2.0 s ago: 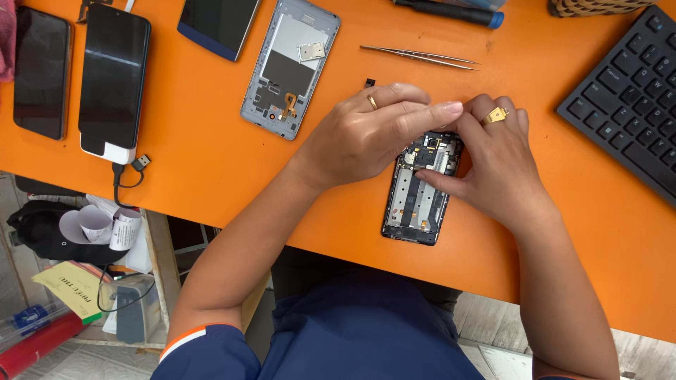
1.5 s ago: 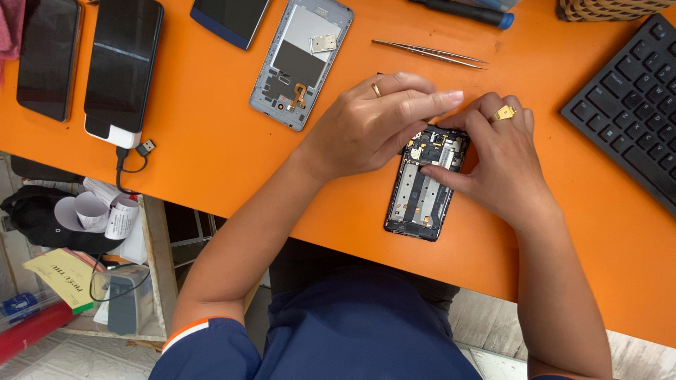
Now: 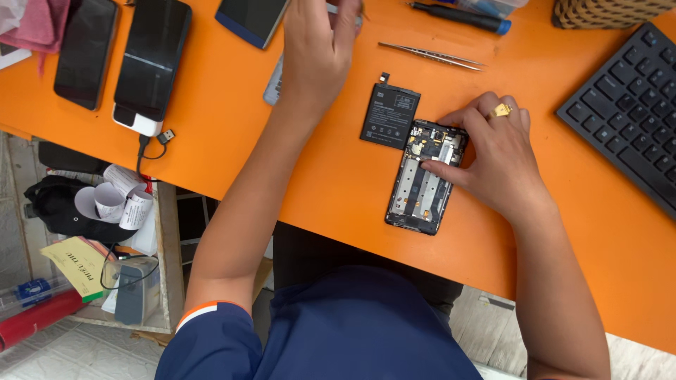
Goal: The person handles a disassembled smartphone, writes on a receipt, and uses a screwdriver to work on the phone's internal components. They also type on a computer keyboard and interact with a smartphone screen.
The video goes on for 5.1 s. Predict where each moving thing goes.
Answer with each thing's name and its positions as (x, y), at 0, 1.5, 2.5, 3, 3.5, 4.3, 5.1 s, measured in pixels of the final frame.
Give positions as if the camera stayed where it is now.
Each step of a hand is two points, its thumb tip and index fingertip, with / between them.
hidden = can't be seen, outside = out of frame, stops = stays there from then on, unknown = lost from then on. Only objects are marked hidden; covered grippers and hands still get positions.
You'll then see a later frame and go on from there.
left hand: (357, 5)/(360, 10) (454, 119)/(475, 101) (456, 122)/(480, 105) (425, 88)/(425, 48) outside/(346, 11) (463, 126)/(479, 96) (463, 118)/(496, 108)
right hand: (426, 170)/(444, 129) (428, 169)/(451, 123) (428, 169)/(453, 122) (427, 172)/(444, 129) (427, 170)/(443, 130) (435, 170)/(460, 133) (436, 169)/(456, 133)

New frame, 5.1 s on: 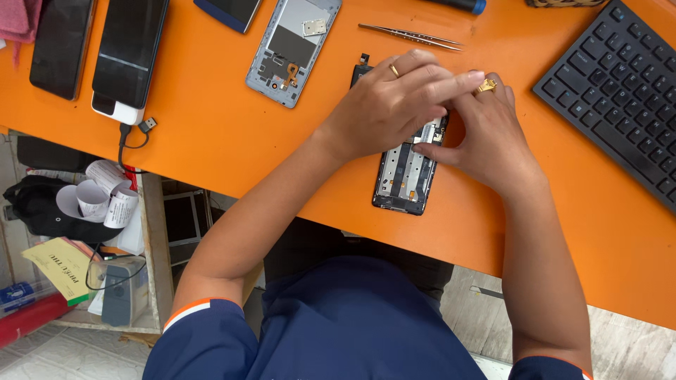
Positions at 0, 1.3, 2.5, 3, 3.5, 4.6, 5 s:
gold precision screwdriver: hidden outside (340, 80) stops
left hand: (443, 97)/(472, 84) (330, 5)/outside (574, 139)/(631, 96) (614, 133)/(634, 102) (616, 127)/(636, 97) stops
right hand: (420, 152)/(438, 115) (420, 153)/(431, 110) outside outside outside outside outside

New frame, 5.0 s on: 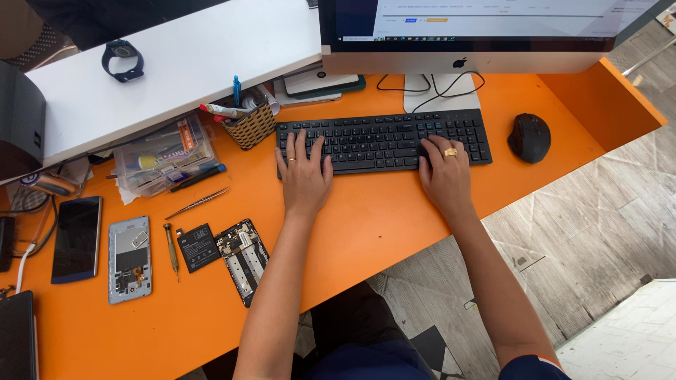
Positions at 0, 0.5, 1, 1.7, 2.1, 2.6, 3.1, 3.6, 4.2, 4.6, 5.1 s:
left hand: (327, 162)/(322, 145) (327, 163)/(322, 145) (328, 164)/(321, 153) (329, 164)/(319, 159) (328, 165)/(320, 156) (331, 166)/(322, 153) stops
right hand: (423, 162)/(422, 150) (419, 158)/(421, 143) (418, 160)/(424, 144) (356, 167)/(353, 157) (359, 164)/(362, 143) (362, 160)/(369, 151) (352, 167)/(351, 155) (459, 130)/(459, 118) (514, 137)/(523, 122) stops

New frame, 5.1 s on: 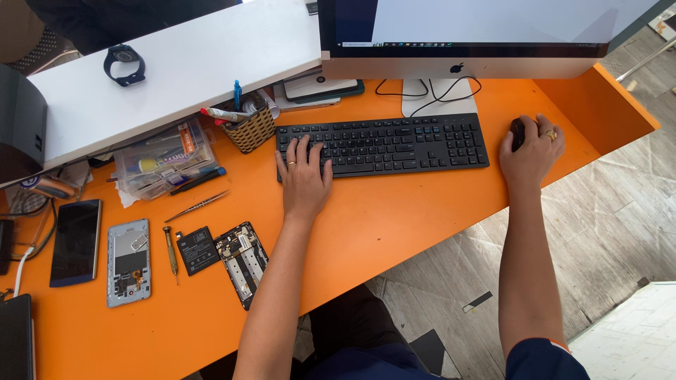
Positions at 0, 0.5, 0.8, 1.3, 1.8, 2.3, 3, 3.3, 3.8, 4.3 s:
right hand: (513, 136)/(520, 123) (394, 154)/(399, 134) (390, 156)/(398, 134) (389, 158)/(398, 137) (406, 154)/(408, 135) (515, 134)/(521, 123) (509, 141)/(514, 125) (510, 140)/(516, 125) stops

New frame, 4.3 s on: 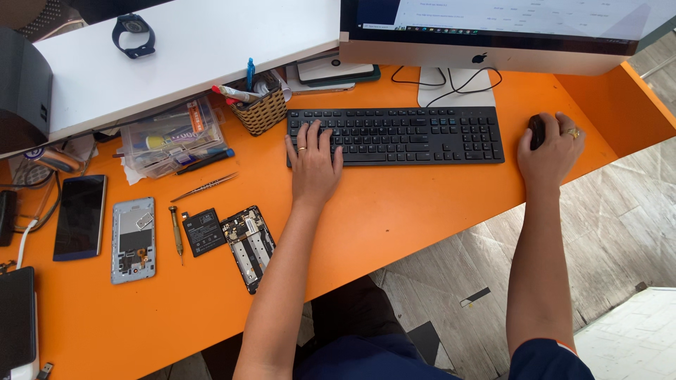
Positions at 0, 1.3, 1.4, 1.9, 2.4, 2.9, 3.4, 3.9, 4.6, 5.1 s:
right hand: (530, 134)/(539, 120) (373, 155)/(373, 152) (374, 152)/(372, 144) (378, 153)/(391, 129) (379, 153)/(396, 124) (379, 151)/(396, 124) (373, 156)/(378, 137) (367, 157)/(363, 142) (371, 153)/(377, 145) (366, 158)/(368, 140)

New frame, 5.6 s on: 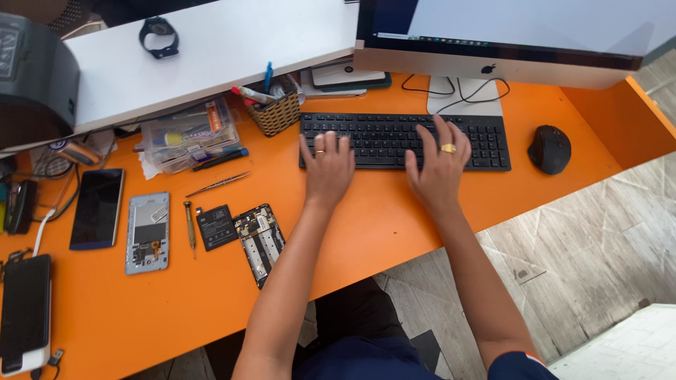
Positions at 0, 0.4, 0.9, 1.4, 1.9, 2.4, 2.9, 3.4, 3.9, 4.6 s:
black smartphone with notched screen: outside outside outside outside (195, 223) (213, 216) (209, 211) (212, 215) (216, 216) (205, 213)
left hand: (351, 158)/(345, 149) (267, 210)/(265, 209) outside outside (209, 258)/(146, 259) (226, 271)/(180, 238) (165, 258)/(157, 238) (188, 254)/(190, 231) (187, 252)/(189, 226) (158, 266)/(158, 240)
right hand: (410, 155)/(418, 132) (369, 179)/(364, 161) (194, 244)/(177, 236) (203, 241)/(189, 237) (203, 239)/(180, 229) (227, 211)/(199, 212) (219, 210)/(184, 215) (226, 208)/(188, 216) (235, 210)/(199, 214) (218, 208)/(182, 221)

